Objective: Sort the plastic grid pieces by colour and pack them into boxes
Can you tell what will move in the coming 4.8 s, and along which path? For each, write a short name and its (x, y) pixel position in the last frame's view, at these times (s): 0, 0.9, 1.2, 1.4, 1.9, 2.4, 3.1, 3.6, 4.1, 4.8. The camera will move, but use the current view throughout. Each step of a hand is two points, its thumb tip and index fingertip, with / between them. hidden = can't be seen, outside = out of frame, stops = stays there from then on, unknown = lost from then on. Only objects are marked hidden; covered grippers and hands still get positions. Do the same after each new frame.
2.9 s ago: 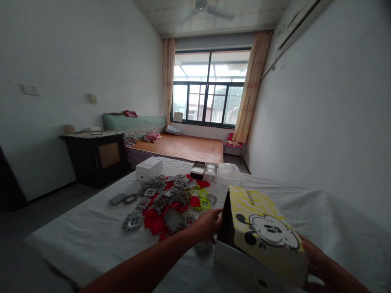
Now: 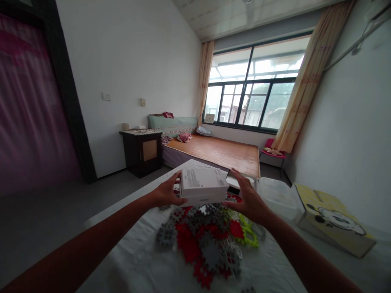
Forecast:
white box tray: (205, 193) (200, 179) (205, 180) (213, 176) (200, 162) (289, 267) (299, 290) (292, 284) (297, 286) (303, 278)
white printed box lid: (203, 177) (302, 219) (305, 223) (301, 224) (302, 234) (304, 248) (291, 260) (301, 249) (300, 254) (304, 250)
bunch of blue plastic grid pieces: hidden (203, 188) (212, 204) (214, 209) stops
left hand: (185, 200)/(185, 171) (188, 200)/(202, 176) (193, 197)/(209, 178) (198, 193)/(218, 180) (197, 178)/(208, 156) (275, 280)/(260, 212) (273, 289)/(264, 224) (269, 283)/(259, 220) (271, 285)/(260, 220) (272, 273)/(264, 221)
right hand: (227, 204)/(232, 172) (309, 238)/(312, 227) (314, 242)/(317, 231) (311, 243)/(313, 230) unknown

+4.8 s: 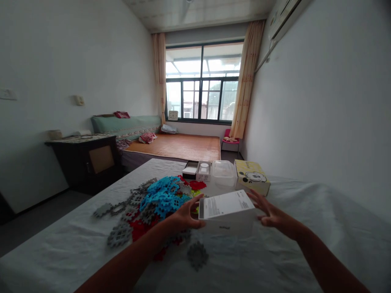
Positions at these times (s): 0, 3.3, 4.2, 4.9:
white box tray: (226, 222) (267, 186) stops
pile of mixed-colour plastic grid pieces: (150, 215) (160, 224) (153, 220) (147, 215)
bunch of blue plastic grid pieces: (164, 196) (159, 208) hidden hidden
left hand: (204, 228)/(204, 194) (160, 188)/(157, 180) outside/(172, 275) (136, 218)/(143, 203)
right hand: (258, 216)/(251, 187) (187, 218)/(189, 195) (190, 186)/(194, 183) (159, 167)/(159, 170)

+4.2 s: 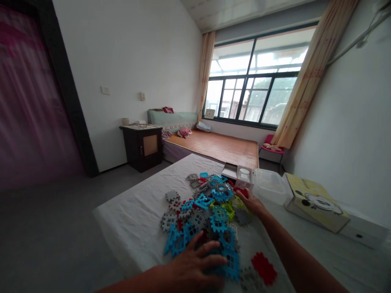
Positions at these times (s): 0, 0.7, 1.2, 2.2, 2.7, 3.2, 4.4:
pile of mixed-colour plastic grid pieces: (206, 218) (205, 214) (197, 211) (205, 214) (205, 216) (198, 209) (241, 235)
left hand: outside/(231, 291) (188, 208)/(195, 196) (175, 224)/(173, 195) (182, 248)/(185, 204) (189, 241)/(187, 199) (173, 233)/(175, 207) (224, 267)/(220, 212)
right hand: (238, 192)/(240, 189) (208, 163)/(206, 166) (191, 177)/(196, 171) (228, 221)/(229, 195) (201, 184)/(204, 175) (197, 163)/(197, 165) (226, 199)/(218, 194)

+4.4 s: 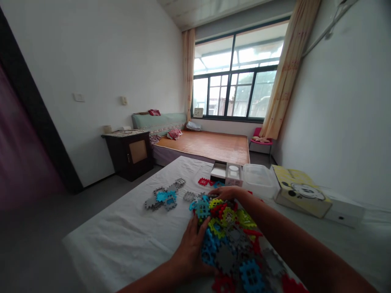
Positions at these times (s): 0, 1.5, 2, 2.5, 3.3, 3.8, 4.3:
pile of mixed-colour plastic grid pieces: (232, 240) (257, 242) (250, 230) (249, 233) (256, 251) (253, 239) (246, 235)
left hand: (215, 281)/(209, 219) (201, 202)/(202, 197) (198, 176)/(200, 176) (221, 196)/(222, 194) outside (253, 277)/(267, 265) (216, 200)/(220, 198)
right hand: (216, 203)/(208, 198) (296, 263)/(286, 247) unknown

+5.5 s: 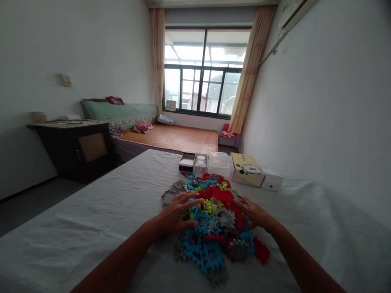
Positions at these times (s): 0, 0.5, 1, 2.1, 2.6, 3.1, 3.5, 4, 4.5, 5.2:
pile of mixed-colour plastic grid pieces: (211, 220) (201, 225) (201, 217) (211, 216) (200, 210) (194, 213) (194, 218) (197, 221) (201, 222) (201, 222)
red plastic grid piece: hidden hidden hidden hidden hidden hidden hidden hidden (234, 199) (279, 194)
left hand: (196, 225)/(203, 200) (194, 214)/(197, 202) (196, 213)/(201, 202) (201, 215)/(207, 196) (212, 256)/(220, 241) (168, 182)/(166, 178) (180, 187)/(184, 185) (175, 187)/(177, 188) (174, 188)/(176, 188) (174, 187)/(176, 185)
right hand: (235, 200)/(235, 195) (229, 182)/(226, 182) (252, 187)/(252, 185) (257, 196)/(253, 193) (233, 233)/(227, 208) (232, 190)/(232, 181) (229, 196)/(224, 189) (221, 206)/(220, 198) (233, 193)/(232, 195) (279, 191)/(280, 187)

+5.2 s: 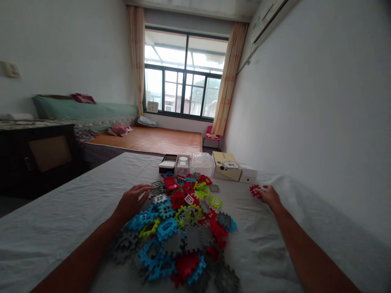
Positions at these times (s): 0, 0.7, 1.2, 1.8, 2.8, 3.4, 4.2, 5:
red plastic grid piece: (255, 190) (270, 195) (274, 199) stops
grey plastic grid piece: (224, 220) (224, 220) (225, 219) (236, 192) stops
blue plastic grid piece: hidden hidden hidden hidden hidden hidden (245, 203) (289, 222)
left hand: (151, 192)/(154, 190) (150, 193)/(152, 191) (148, 193)/(150, 191) (149, 193)/(151, 191) (159, 199)/(164, 194) (164, 210)/(166, 204) (167, 200)/(170, 198) (162, 199)/(166, 197)
right hand: (255, 187)/(256, 184) (263, 195)/(259, 192) (232, 227)/(222, 211) (238, 197)/(236, 194) (237, 195)/(234, 191) (223, 195)/(220, 192) (245, 197)/(243, 196) (286, 227)/(280, 217)

